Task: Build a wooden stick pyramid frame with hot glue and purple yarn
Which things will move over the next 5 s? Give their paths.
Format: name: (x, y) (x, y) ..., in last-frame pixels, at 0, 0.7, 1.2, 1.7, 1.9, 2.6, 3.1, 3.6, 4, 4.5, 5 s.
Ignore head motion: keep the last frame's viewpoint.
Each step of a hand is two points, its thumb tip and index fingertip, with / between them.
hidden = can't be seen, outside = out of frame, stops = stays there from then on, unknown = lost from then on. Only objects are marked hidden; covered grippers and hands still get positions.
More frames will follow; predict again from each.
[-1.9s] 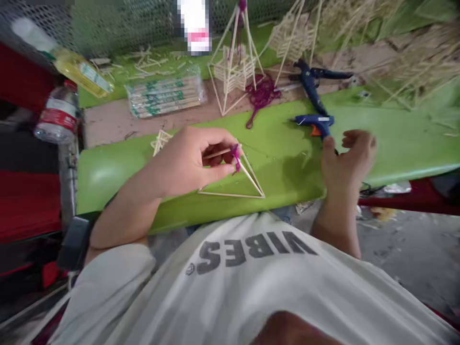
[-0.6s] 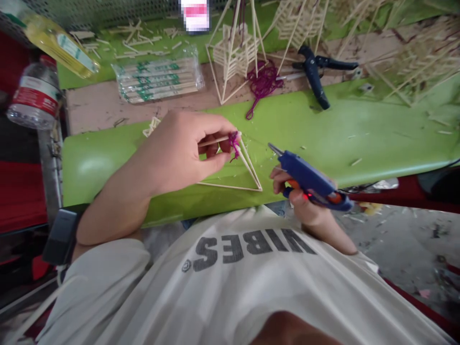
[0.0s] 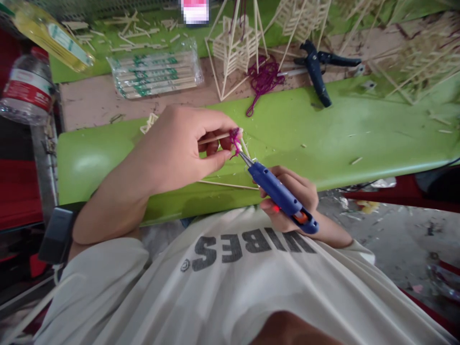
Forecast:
blue hot glue gun: (280, 195) (271, 192) (277, 190) (272, 193) (272, 193) (279, 193) (276, 192) (275, 193) (273, 192) stops

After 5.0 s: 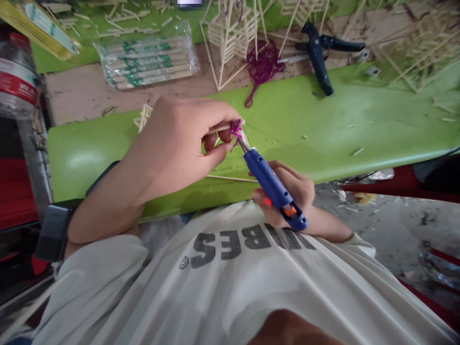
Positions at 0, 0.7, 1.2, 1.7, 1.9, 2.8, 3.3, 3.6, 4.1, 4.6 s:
blue hot glue gun: (272, 185) (277, 185) (309, 146) (365, 78) (342, 82) (305, 102) (305, 103) (303, 96) (301, 102) (300, 102)
open stick pyramid frame tied with purple yarn: (236, 154) (237, 154) (237, 155) (241, 151) (243, 148) (244, 142) stops
left hand: (223, 139)/(240, 131) (222, 140)/(242, 128) (227, 141)/(251, 129) (229, 142)/(242, 125) (228, 141)/(241, 123) (227, 142)/(242, 116) (226, 140)/(245, 114) (227, 141)/(246, 114) (227, 144)/(243, 117) (227, 144)/(242, 118)

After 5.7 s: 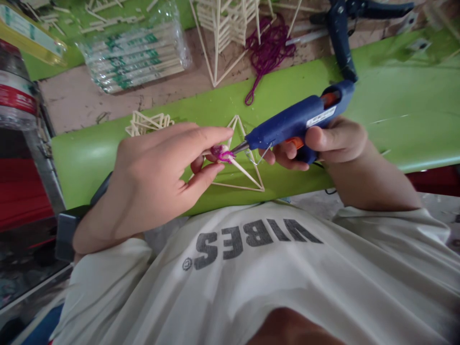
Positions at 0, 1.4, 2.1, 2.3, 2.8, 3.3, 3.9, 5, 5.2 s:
blue hot glue gun: (299, 119) (302, 119) (308, 112) (306, 114) (303, 117) (304, 117) (304, 116) (306, 117) (310, 113)
right hand: (316, 131)/(294, 159) (316, 132)/(298, 159) (319, 127)/(294, 156) (320, 130)/(297, 156) (315, 132)/(297, 157) (314, 131)/(304, 154) (315, 130)/(306, 154) (312, 134)/(296, 157) (313, 130)/(293, 151)

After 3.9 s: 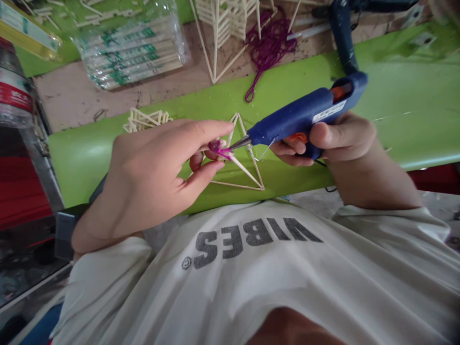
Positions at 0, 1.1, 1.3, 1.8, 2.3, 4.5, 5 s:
blue hot glue gun: (306, 112) (308, 112) (312, 109) (328, 123) (318, 142) (319, 97) (332, 102)
open stick pyramid frame tied with purple yarn: (232, 163) (233, 162) (233, 162) (233, 163) (235, 170) (251, 141) (249, 141)
right hand: (318, 126)/(308, 152) (314, 131)/(297, 155) (315, 126)/(294, 148) (335, 144)/(301, 153) (280, 155)/(281, 155) (273, 132)/(282, 123) (277, 135)/(287, 124)

